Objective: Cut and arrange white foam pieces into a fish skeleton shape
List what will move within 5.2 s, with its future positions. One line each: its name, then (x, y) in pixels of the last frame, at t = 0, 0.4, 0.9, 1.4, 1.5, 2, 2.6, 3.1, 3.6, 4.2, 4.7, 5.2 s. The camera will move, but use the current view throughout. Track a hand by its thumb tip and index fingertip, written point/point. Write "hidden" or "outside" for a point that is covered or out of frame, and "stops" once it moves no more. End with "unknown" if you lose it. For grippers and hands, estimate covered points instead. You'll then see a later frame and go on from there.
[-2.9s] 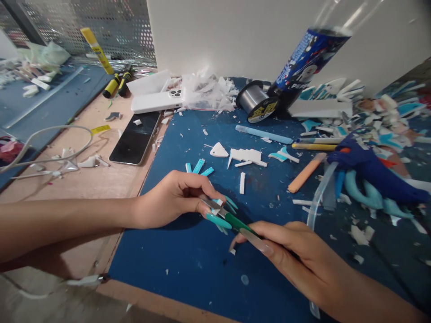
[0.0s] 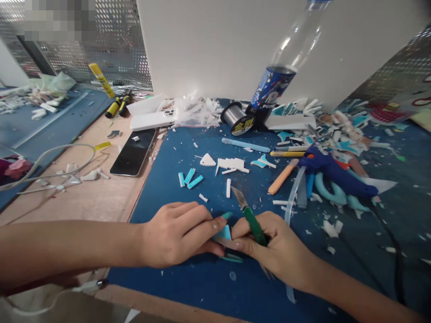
green utility knife: (255, 226) (274, 208) (264, 200) (270, 203) (273, 215) stops
wide blue foam piece: (224, 233) (189, 198) (169, 184) (169, 180) stops
bunch of white foam offcuts: (231, 164) (231, 164) (231, 164) (231, 164) (231, 164) (231, 164) (263, 148) (262, 145) stops
left hand: (225, 248)/(223, 221) (189, 203)/(186, 189) (173, 185)/(164, 182) (175, 192)/(163, 177) (175, 194)/(164, 175) (206, 174)/(204, 145) (216, 193)/(205, 184) (209, 168)/(198, 173) (226, 172)/(216, 147) (217, 170)/(222, 149) stops
right hand: (221, 242)/(242, 257) (251, 201)/(257, 228) (255, 195)/(265, 215) (260, 187)/(275, 166) (258, 187)/(268, 167) (238, 175)/(237, 152) (265, 153)/(278, 141) (230, 190)/(239, 196) (268, 157)/(267, 161) (267, 147)/(269, 151) (265, 147)/(269, 154) (263, 145)/(268, 155)

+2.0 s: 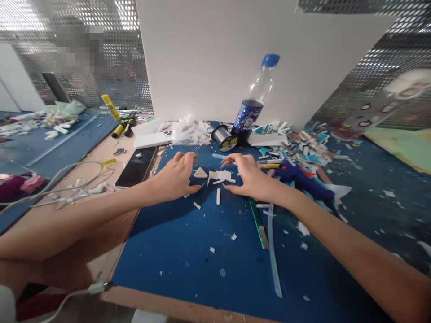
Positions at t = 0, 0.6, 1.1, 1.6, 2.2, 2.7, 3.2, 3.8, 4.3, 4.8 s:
white triangular foam fish head: (201, 173) (201, 173) (201, 173) (205, 174) (204, 175) (205, 173) (205, 173) (208, 178) (212, 199) (189, 206)
bunch of white foam offcuts: (221, 176) (246, 161) stops
left hand: (198, 184)/(196, 160) (207, 199)/(197, 192) (200, 179)/(191, 183) (215, 182)/(207, 161) (208, 181)/(212, 163) (207, 181)/(215, 162) (208, 180)/(213, 163) (207, 182)/(216, 159) (207, 201)/(227, 168) (214, 223)/(217, 171)
right hand: (225, 184)/(224, 165) (246, 166)/(256, 155) (219, 197)/(227, 203) (248, 169)/(248, 172) (246, 161)/(248, 164) (245, 161)/(249, 166) (243, 159)/(248, 167) (243, 162)/(245, 164) (238, 171)/(240, 177) (233, 179)/(239, 190)

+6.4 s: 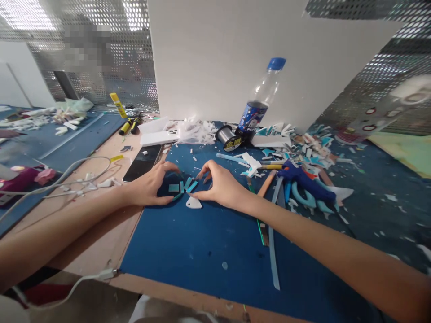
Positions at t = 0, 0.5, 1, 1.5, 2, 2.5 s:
blue and white foam strip: (192, 187) (199, 178) (200, 178) hidden hidden hidden
left hand: (174, 194)/(178, 172) (175, 186)/(172, 173) (179, 180)/(170, 181) (180, 181)/(170, 184) (168, 168)/(166, 176) (175, 182)/(172, 187)
right hand: (193, 195)/(203, 177) (198, 184)/(202, 171) (194, 185)/(205, 174) (197, 185)/(200, 178) (200, 184)/(207, 179) (202, 182)/(200, 171)

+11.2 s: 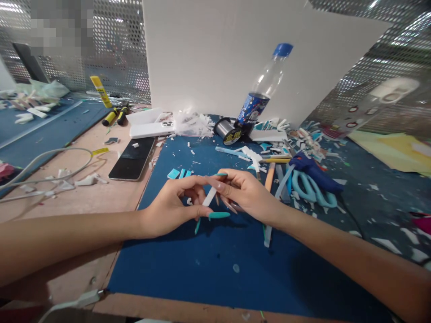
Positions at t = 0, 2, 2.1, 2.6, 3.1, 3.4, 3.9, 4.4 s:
blue and white foam strip: (209, 196) (214, 205) (213, 208) (212, 206) stops
white triangular foam fish head: (190, 201) hidden (214, 238) (211, 209) (207, 201) (205, 197) (202, 199) (202, 199)
right hand: (207, 183)/(213, 188) (210, 192)/(227, 200) (209, 195)/(225, 203) (215, 187)/(221, 195) (225, 191)/(225, 223) (220, 201)/(229, 219) stops

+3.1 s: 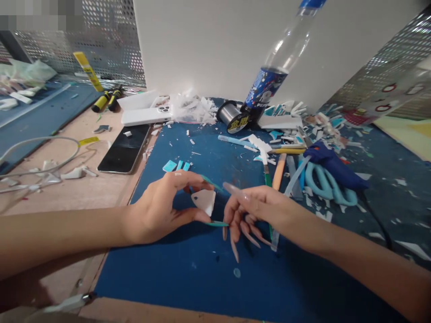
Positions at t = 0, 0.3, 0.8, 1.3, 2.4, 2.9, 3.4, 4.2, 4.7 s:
left hand: (213, 217)/(204, 184) (212, 207)/(206, 172) (207, 202)/(211, 175) (208, 201)/(209, 173) (204, 202)/(210, 168) (203, 202)/(209, 168) (205, 201)/(212, 169) (205, 203)/(210, 172) (214, 216)/(213, 171)
right hand: (226, 190)/(226, 226) (221, 200)/(231, 220) (221, 198)/(232, 220) (222, 200)/(233, 220) (224, 201)/(234, 222) (223, 203)/(235, 222) (226, 205)/(240, 220) (224, 214)/(225, 189) (232, 207)/(230, 186)

